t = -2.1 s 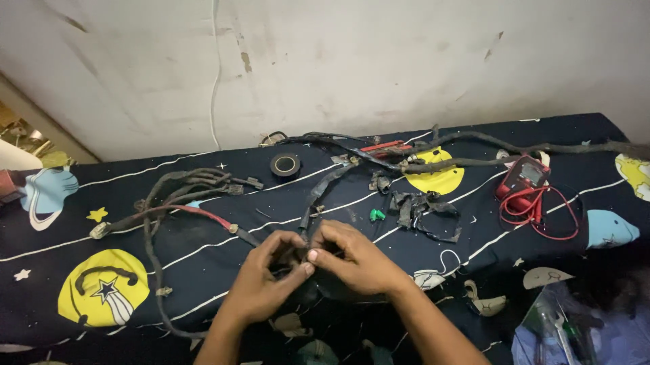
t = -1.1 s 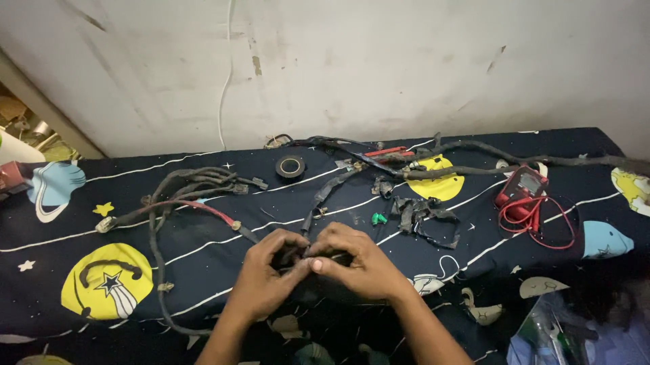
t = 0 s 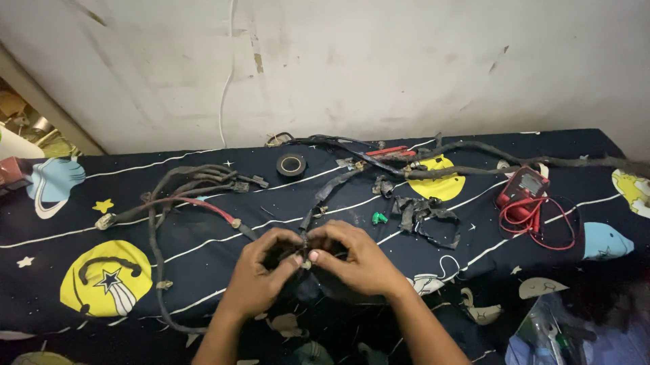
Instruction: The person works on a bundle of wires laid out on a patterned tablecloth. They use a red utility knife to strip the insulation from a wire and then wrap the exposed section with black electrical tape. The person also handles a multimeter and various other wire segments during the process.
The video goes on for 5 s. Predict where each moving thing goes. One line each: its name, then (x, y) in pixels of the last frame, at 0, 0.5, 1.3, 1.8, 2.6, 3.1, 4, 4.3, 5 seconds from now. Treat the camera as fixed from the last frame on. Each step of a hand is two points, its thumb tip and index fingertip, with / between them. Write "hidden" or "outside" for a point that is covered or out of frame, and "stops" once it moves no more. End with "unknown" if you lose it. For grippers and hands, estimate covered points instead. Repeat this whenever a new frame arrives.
right hand: (310, 255)/(307, 244) (309, 258)/(303, 246) (310, 257)/(304, 241) (313, 253)/(305, 240) (312, 255)/(319, 256) (320, 253)/(330, 259) (317, 263)/(310, 255) (320, 256)/(326, 255) (316, 249)/(308, 244)

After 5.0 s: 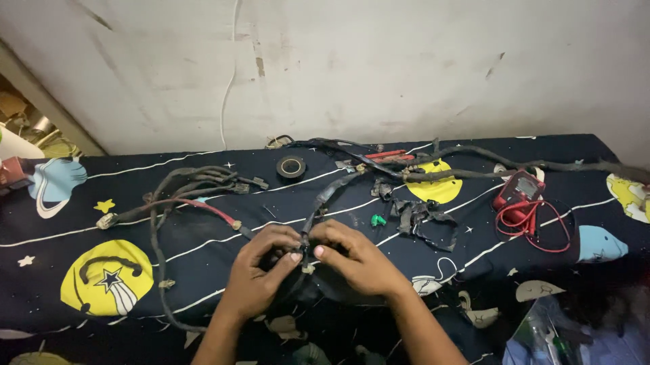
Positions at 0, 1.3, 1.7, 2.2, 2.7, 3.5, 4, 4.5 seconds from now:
left hand: (298, 254)/(299, 252) (306, 258)/(300, 260) (304, 254)/(305, 241) (300, 255)/(292, 260) (302, 259)/(304, 252) (302, 260)/(309, 252) (300, 256)/(303, 247) (302, 257)/(303, 246)
right hand: (315, 249)/(307, 244) (310, 260)/(309, 237) (311, 263)/(309, 234) (314, 262)/(313, 233) (316, 258)/(309, 237) (313, 250)/(312, 249) (316, 251)/(316, 251) (312, 257)/(313, 238)

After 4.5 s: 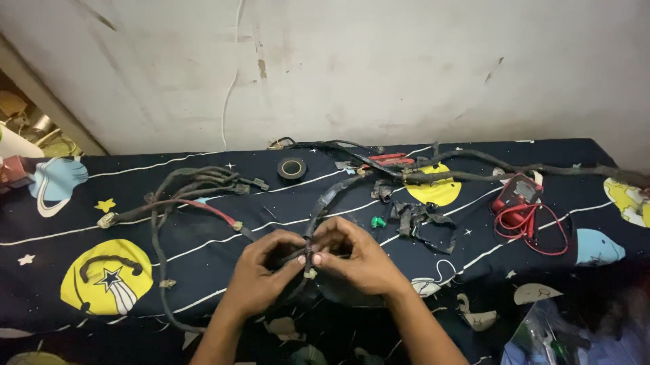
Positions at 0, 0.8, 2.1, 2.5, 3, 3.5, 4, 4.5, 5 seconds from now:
left hand: (304, 258)/(304, 248) (312, 263)/(313, 250) (312, 257)/(315, 253) (316, 262)/(317, 251) (319, 262)/(319, 247) (313, 260)/(308, 244) (307, 262)/(298, 246) (308, 259)/(309, 247) (308, 263)/(314, 249)
right hand: (314, 258)/(315, 240) (331, 242)/(352, 240) (320, 251)/(320, 248) (321, 249)/(323, 233) (327, 250)/(342, 240) (319, 259)/(322, 252) (311, 267)/(306, 262) (318, 244)/(315, 215) (322, 249)/(320, 225)

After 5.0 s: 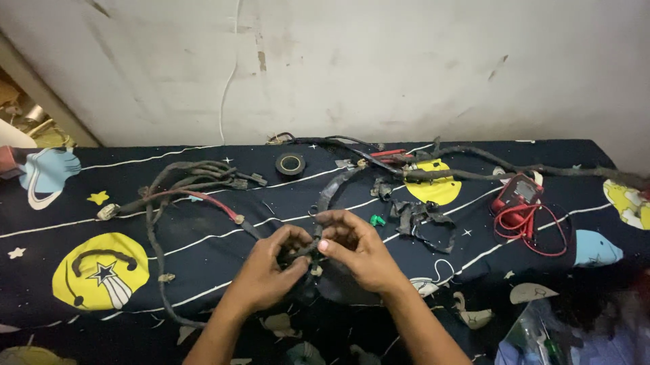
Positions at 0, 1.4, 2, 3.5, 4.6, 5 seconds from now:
right hand: (320, 246)/(318, 221) (314, 251)/(316, 212) (315, 252)/(316, 209) (331, 244)/(346, 229) (316, 250)/(324, 241) (313, 253)/(321, 242)

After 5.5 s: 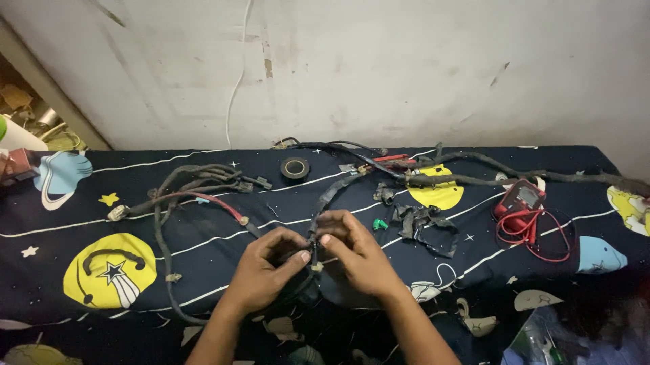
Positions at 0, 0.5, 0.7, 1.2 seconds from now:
right hand: (323, 238)/(318, 223) (328, 242)/(325, 219) (325, 246)/(322, 221) (322, 251)/(322, 222)

